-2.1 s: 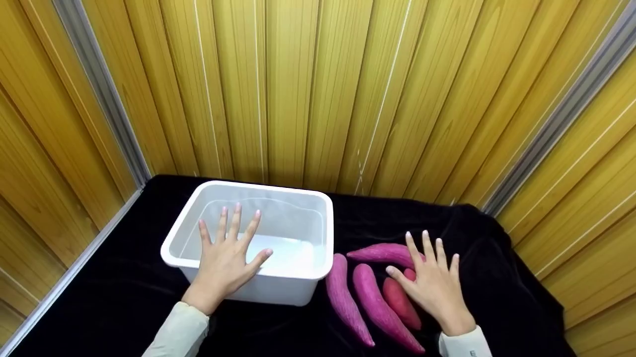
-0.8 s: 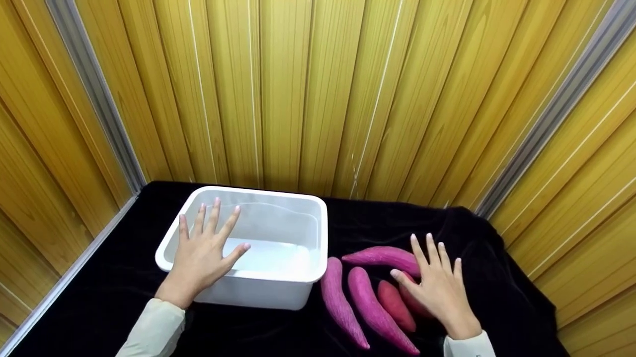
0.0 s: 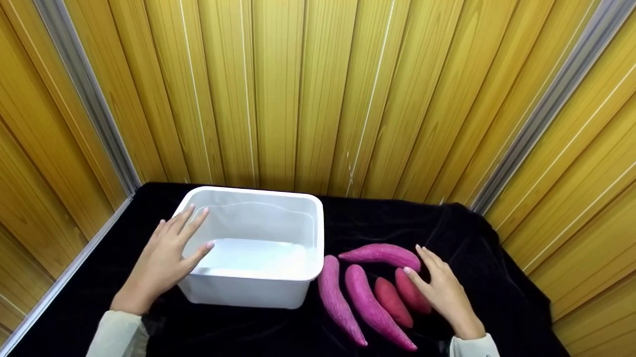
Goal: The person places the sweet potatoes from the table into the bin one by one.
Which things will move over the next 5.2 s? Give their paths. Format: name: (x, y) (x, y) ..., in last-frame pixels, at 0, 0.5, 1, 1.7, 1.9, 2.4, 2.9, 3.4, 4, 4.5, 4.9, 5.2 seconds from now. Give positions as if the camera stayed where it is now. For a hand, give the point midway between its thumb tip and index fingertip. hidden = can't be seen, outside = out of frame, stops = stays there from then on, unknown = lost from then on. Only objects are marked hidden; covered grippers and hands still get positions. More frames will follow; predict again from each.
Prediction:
short red sweet potato: (411, 291) (411, 291) (411, 291) (411, 291) (410, 291) (410, 290) (410, 290) (411, 289) (408, 282) (401, 272) (391, 260) (383, 252)
left hand: (216, 229) (198, 248) (193, 267) (193, 274) (196, 273) stops
right hand: (416, 260) (422, 276) (421, 286) (419, 291) (420, 293) (419, 295) (419, 296) (420, 294) (418, 285) (412, 275) (401, 265) (393, 256)

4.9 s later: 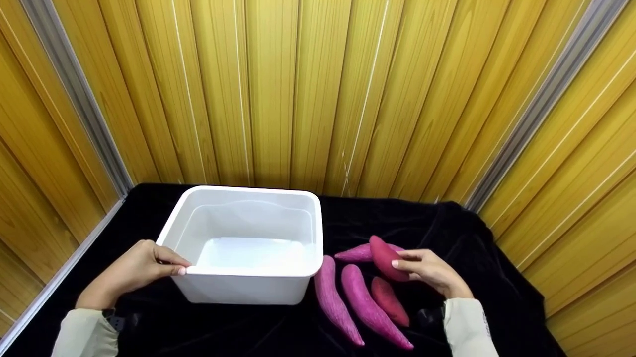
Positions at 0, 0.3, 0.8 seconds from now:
short red sweet potato: (388, 260) (380, 252) (363, 238)
right hand: (397, 264) (390, 256) (373, 241)

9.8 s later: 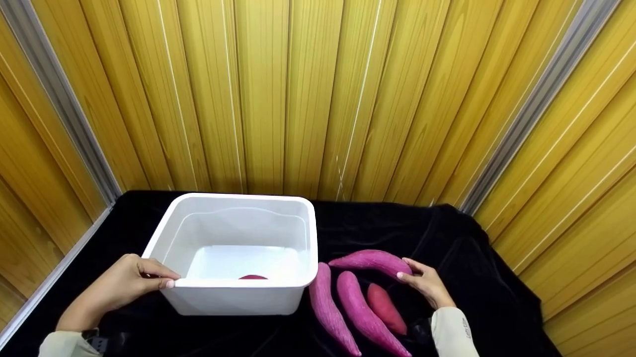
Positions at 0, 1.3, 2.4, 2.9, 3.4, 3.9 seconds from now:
long purple sweet potato: (374, 260) (373, 258) (374, 252) (375, 243) (377, 233) (374, 223)
right hand: (405, 270) (405, 271) (405, 268) (407, 259) (409, 250) (406, 240)

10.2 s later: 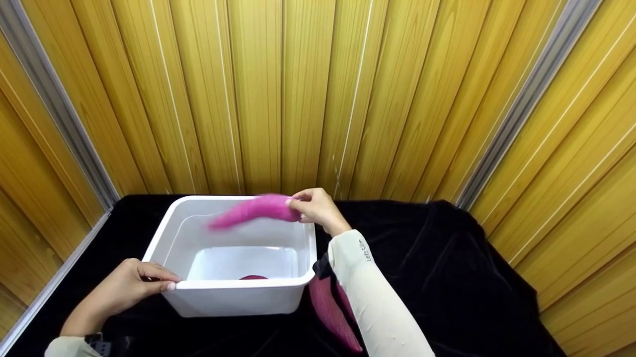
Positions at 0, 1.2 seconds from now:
long purple sweet potato: (258, 208) (238, 266)

